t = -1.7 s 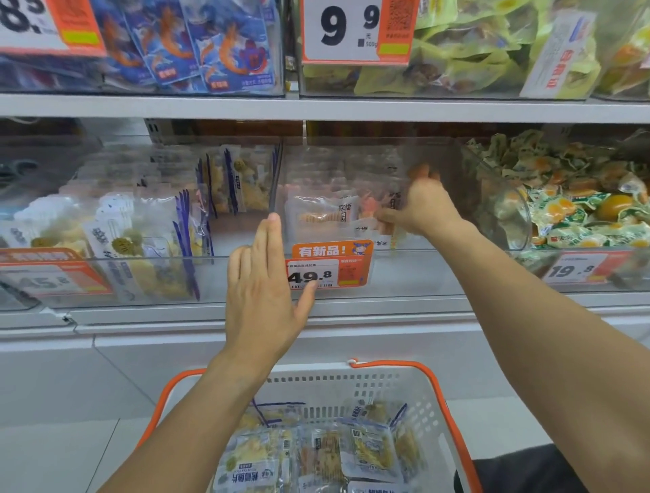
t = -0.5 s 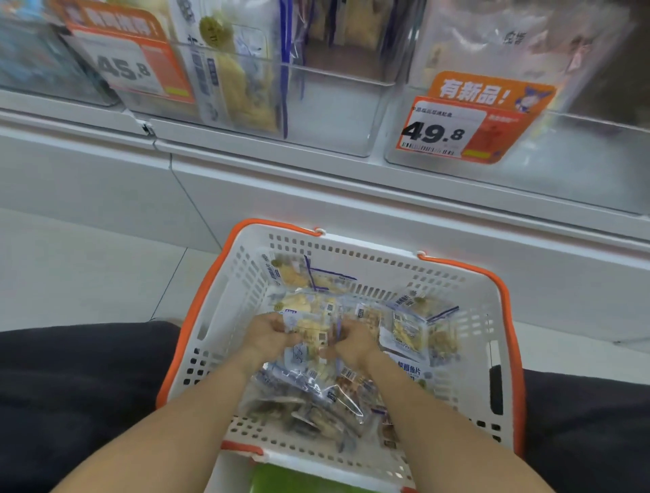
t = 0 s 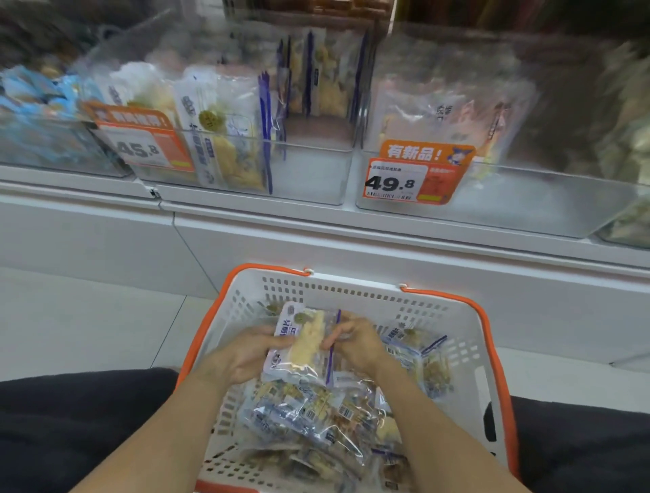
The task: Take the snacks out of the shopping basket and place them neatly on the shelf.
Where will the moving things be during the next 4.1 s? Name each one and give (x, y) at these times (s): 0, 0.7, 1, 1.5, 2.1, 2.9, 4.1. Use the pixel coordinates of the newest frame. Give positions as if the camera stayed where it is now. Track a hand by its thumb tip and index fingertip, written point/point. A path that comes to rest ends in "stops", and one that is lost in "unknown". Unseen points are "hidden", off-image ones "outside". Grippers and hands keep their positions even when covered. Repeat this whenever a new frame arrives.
white and purple cod fillet packet: (303, 346) (317, 167) (293, 14) (307, 54) (325, 70) (332, 83) (332, 83)
white and purple cod fillet packet: hidden (284, 350) (284, 350) (284, 350) (284, 350) (284, 350) (285, 363)
left hand: (296, 343)/(303, 341) (282, 159)/(274, 125) (259, 122)/(235, 74) (251, 116)/(241, 81) (250, 118)/(245, 88) (305, 382)/(293, 359) (278, 350)/(272, 377)
right hand: (323, 348)/(319, 346) (316, 190)/(312, 171) (301, 28)/(315, 2) (320, 32)/(325, 7) (334, 62)/(346, 2) (324, 330)/(320, 321) (308, 369)/(301, 374)

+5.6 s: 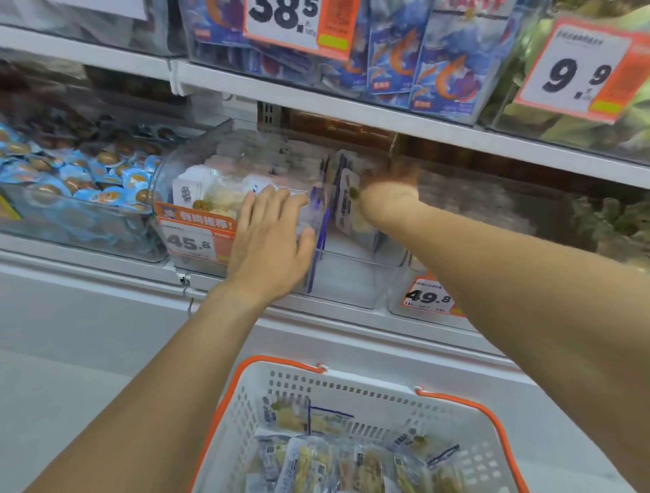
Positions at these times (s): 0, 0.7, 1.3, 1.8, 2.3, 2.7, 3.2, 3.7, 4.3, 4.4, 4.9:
white and purple cod fillet packet: (357, 203) (349, 192) (349, 192) (349, 192) (349, 192) (349, 192) hidden hidden hidden hidden hidden
white and purple cod fillet packet: (305, 466) (305, 466) (305, 466) (309, 481) (357, 433) (350, 413) (372, 224) (350, 210) (382, 216) (372, 214) (352, 212)
left hand: (305, 227)/(303, 201) (295, 274)/(305, 265) outside/(313, 478) outside (354, 469)/(345, 436) (329, 395)/(325, 375) (309, 207)/(308, 194) (302, 235)/(298, 203) (299, 233)/(301, 206) (299, 238)/(302, 206) (300, 242)/(306, 213)
right hand: (372, 199)/(371, 174) (371, 207)/(370, 186) outside/(371, 488) outside (377, 441)/(372, 411) (381, 402)/(375, 375) (401, 231)/(413, 216) (385, 210)/(403, 214) (412, 211)/(434, 207) (399, 209)/(422, 203) (391, 200)/(393, 192)

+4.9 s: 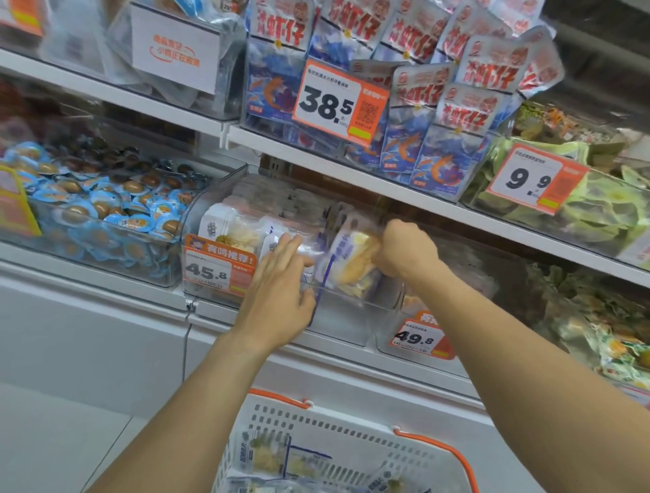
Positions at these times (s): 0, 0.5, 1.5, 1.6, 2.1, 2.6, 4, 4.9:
white and purple cod fillet packet: (351, 259) (348, 245) (351, 260) (351, 260) (351, 260) (351, 260) hidden hidden
white and purple cod fillet packet: hidden hidden hidden hidden outside (344, 460) (353, 263) (349, 274)
left hand: (310, 283)/(317, 258) (315, 294)/(319, 260) outside outside outside (324, 453)/(319, 439) (325, 282)/(321, 240) (309, 452)/(313, 441)
right hand: (385, 253)/(387, 246) (374, 244)/(375, 229) outside outside outside (369, 463)/(363, 456) (376, 244)/(368, 243) (337, 440)/(329, 426)

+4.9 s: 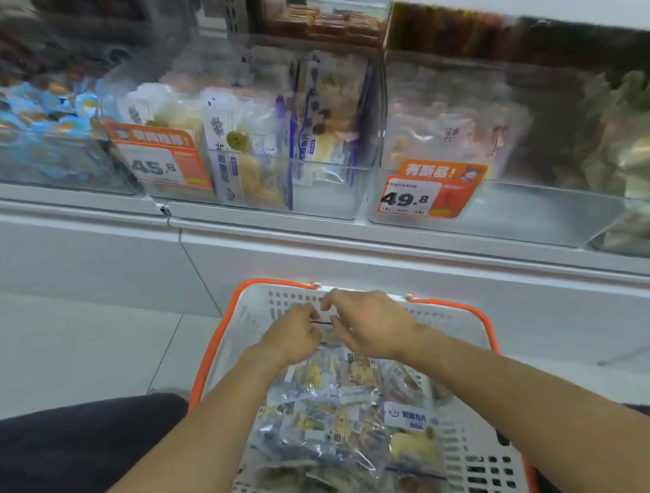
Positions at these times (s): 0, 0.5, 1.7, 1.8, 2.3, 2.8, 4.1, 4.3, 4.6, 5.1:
clear packet of brown dried fish: hidden hidden (403, 290) (441, 263) (545, 138) (473, 170) (476, 177) stops
left hand: (318, 325)/(324, 317) (305, 407)/(284, 365) (371, 302)/(368, 295) (411, 277)/(404, 272) (474, 203)/(505, 144) (481, 147)/(461, 161) (470, 86)/(480, 83) (431, 206)/(442, 207) (379, 432)/(371, 432) outside/(346, 486)
right hand: (333, 313)/(326, 302) (344, 411)/(349, 367) (425, 311)/(432, 295) (468, 278)/(470, 258) (570, 121)/(564, 101) (491, 155)/(490, 136) (520, 173)/(551, 163) (532, 230)/(562, 227) (418, 427)/(412, 397) outside/(399, 481)

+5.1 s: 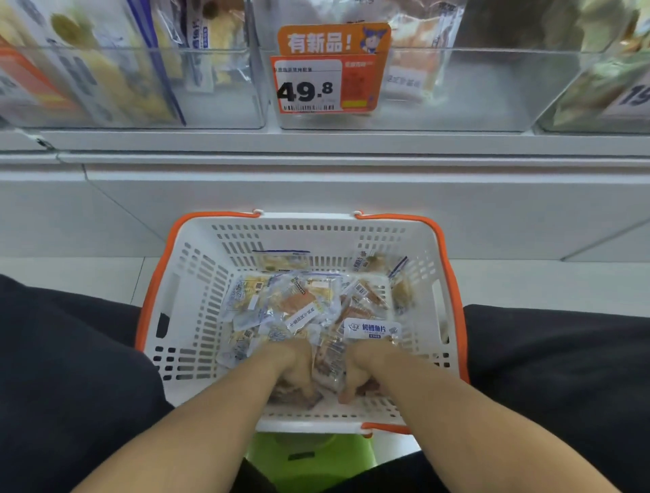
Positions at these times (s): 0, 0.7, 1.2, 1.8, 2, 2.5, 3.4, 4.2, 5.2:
clear packet of brown dried fish: hidden (303, 366) (328, 283) (481, 19) outside (415, 53) (419, 60) stops
clear packet of brown dried fish: hidden hidden hidden hidden hidden hidden (376, 385) (341, 324) (369, 165)
left hand: (313, 400)/(303, 386) (309, 361)/(304, 362) (317, 286)/(312, 288) (351, 110)/(337, 100) (361, 70)/(338, 0) (349, 82)/(339, 33) (317, 359)/(299, 365) (328, 293)/(322, 307) (361, 199)/(361, 179)
right hand: (338, 402)/(356, 377) (316, 360)/(318, 364) (335, 244)/(327, 260) (461, 79)/(494, 60) outside (409, 54)/outside (360, 390)/(375, 368) (351, 310)/(349, 310) (407, 195)/(408, 173)

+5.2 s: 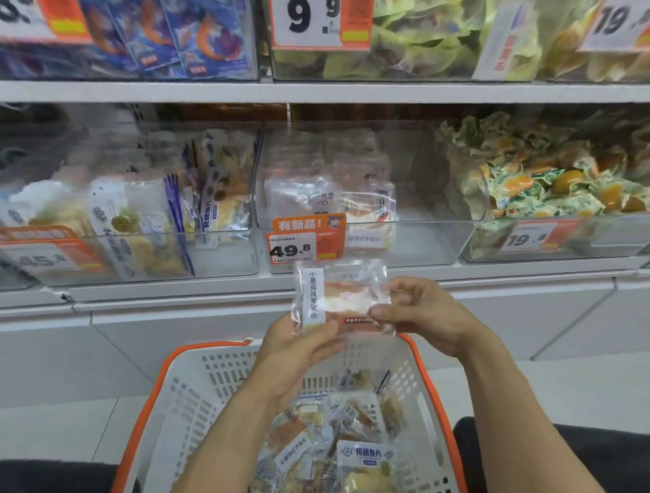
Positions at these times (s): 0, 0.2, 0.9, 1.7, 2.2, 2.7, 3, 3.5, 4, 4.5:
clear packet of brown dried fish: (342, 297) (348, 301) (372, 215) stops
white and purple cod fillet packet: (367, 469) (367, 469) (367, 469) (367, 469) outside (323, 379) (309, 355) (245, 250) (167, 192) (177, 227)
left hand: (338, 327)/(337, 310) (362, 335)/(356, 319) (288, 257)/(287, 207) (309, 468)/(305, 461) (340, 483)/(330, 479) (308, 368)/(306, 367) (304, 362)/(291, 337) (235, 258)/(216, 244) (162, 214)/(156, 189) (160, 210)/(143, 171)
right hand: (373, 321)/(373, 302) (371, 317)/(362, 300) (391, 216)/(402, 203) (371, 443)/(348, 412) outside/(367, 473) (348, 384)/(347, 373) (336, 374)/(335, 361) (287, 264)/(292, 250) (224, 192)/(219, 167) (225, 187)/(225, 178)

